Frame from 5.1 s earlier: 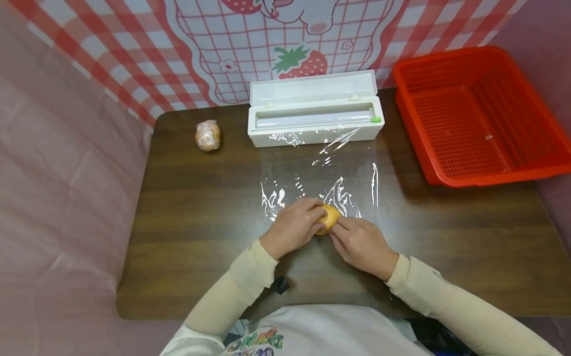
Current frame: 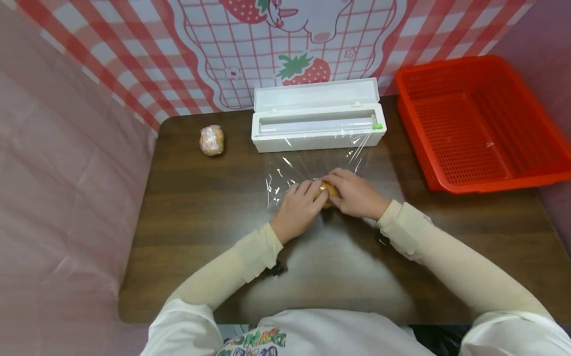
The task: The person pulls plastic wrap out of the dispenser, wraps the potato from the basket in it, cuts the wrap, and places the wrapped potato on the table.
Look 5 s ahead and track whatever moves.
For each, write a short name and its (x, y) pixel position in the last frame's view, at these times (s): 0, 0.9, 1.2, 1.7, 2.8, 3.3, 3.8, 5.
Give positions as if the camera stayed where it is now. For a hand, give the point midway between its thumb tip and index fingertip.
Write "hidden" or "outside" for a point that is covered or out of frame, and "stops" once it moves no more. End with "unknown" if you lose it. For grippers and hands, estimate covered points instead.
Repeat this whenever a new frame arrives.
clear plastic wrap sheet: (319, 172) (319, 168) (319, 166) (352, 170) stops
left hand: (330, 195) (326, 184) (326, 178) (338, 169) (386, 130) (386, 132) (380, 130) (341, 131)
right hand: (330, 188) (328, 190) (327, 184) (364, 142) (380, 130) (380, 132) (377, 132) (373, 132)

